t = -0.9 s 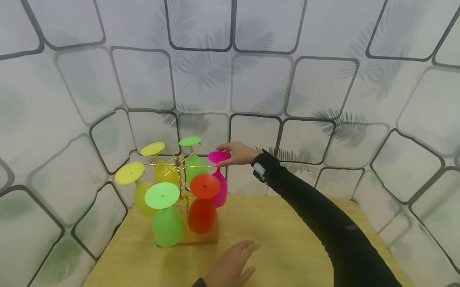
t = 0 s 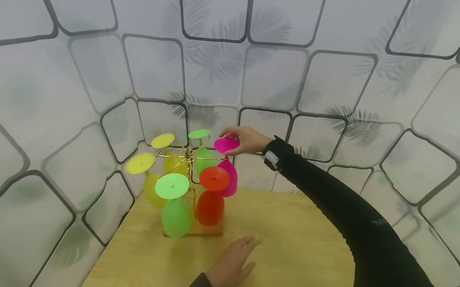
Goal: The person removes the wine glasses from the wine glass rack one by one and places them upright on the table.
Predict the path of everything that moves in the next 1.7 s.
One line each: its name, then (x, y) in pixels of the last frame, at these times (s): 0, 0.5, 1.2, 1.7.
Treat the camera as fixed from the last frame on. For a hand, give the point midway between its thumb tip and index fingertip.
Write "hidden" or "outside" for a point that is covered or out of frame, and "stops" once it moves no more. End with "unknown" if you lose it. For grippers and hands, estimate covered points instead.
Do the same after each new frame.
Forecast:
pink plastic wine glass: (227, 168) (216, 164) (221, 161) (240, 161)
left hand: (260, 252) (258, 253) (256, 257) (262, 261)
right hand: (223, 147) (211, 145) (215, 142) (239, 139)

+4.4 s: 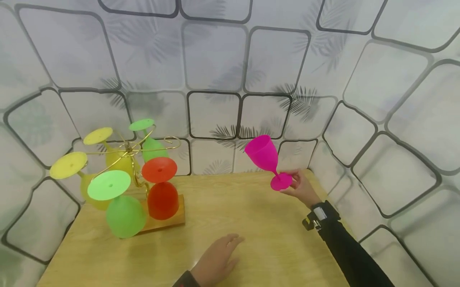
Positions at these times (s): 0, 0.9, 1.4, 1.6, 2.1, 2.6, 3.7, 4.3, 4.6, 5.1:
pink plastic wine glass: (267, 161) (262, 166) (249, 176) (248, 180) (249, 183) (264, 168) (240, 178) (234, 183) stops
left hand: (242, 248) (240, 166) (250, 172) (249, 177) (246, 185) (232, 211) (230, 218) (229, 217) (225, 222) (221, 224)
right hand: (283, 182) (267, 192) (255, 194) (261, 176) (251, 174) (265, 160) (241, 170) (236, 174) (238, 166) (180, 150)

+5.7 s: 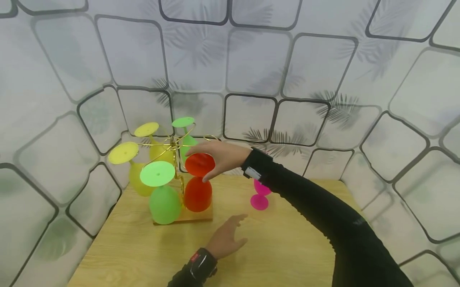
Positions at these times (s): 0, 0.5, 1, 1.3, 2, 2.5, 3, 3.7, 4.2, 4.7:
red plastic wine glass: (198, 184) (198, 183) (197, 174) (193, 176) (198, 168) (231, 175) (247, 187) (245, 189) (243, 200) (257, 214)
left hand: (246, 226) (245, 226) (244, 226) (244, 226) (242, 226) (247, 228) (243, 220) (239, 185) (245, 195) (257, 210)
right hand: (195, 169) (195, 168) (194, 160) (189, 161) (192, 153) (231, 158) (278, 175) (262, 210) (255, 203) (258, 205)

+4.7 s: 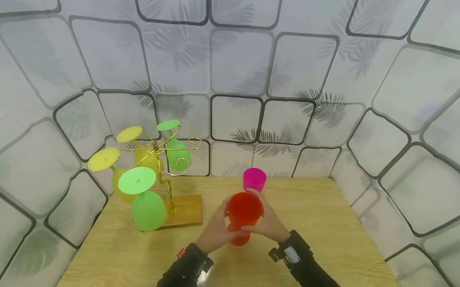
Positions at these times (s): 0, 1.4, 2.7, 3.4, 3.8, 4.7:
red plastic wine glass: (244, 216) (276, 191) stops
left hand: (243, 212) (237, 215) (231, 216) (181, 190) (150, 174) (146, 174)
right hand: (244, 207) (278, 181) (240, 202) (245, 207) stops

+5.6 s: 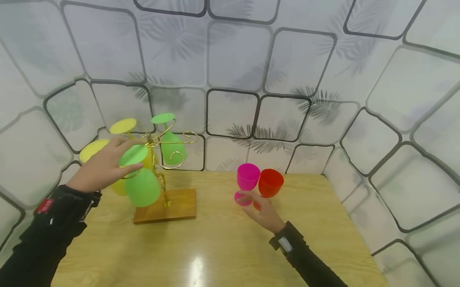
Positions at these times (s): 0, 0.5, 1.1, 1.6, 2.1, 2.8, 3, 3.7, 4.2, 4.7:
green plastic wine glass: (140, 178) (157, 184) (192, 210) (212, 230) (228, 226) (239, 197) (241, 200) (235, 214) (231, 217) (225, 196)
left hand: (145, 155) (165, 162) (200, 197) (222, 217) (215, 222) (211, 223) (214, 225) (228, 212) (234, 212) (225, 191)
right hand: (240, 201) (242, 202) (245, 202) (257, 203) (269, 196) (260, 193) (253, 195) (237, 209) (232, 212) (246, 213)

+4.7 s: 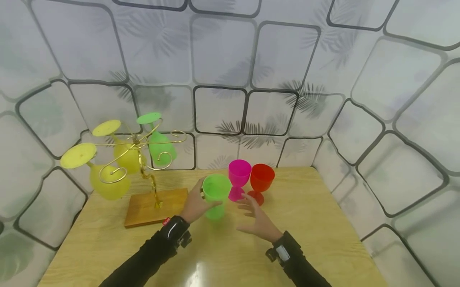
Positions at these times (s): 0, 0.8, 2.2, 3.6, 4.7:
left hand: (217, 189) (221, 183) (201, 206) (201, 222) (205, 221)
right hand: (238, 210) (253, 208) (240, 206) (145, 120) (151, 115)

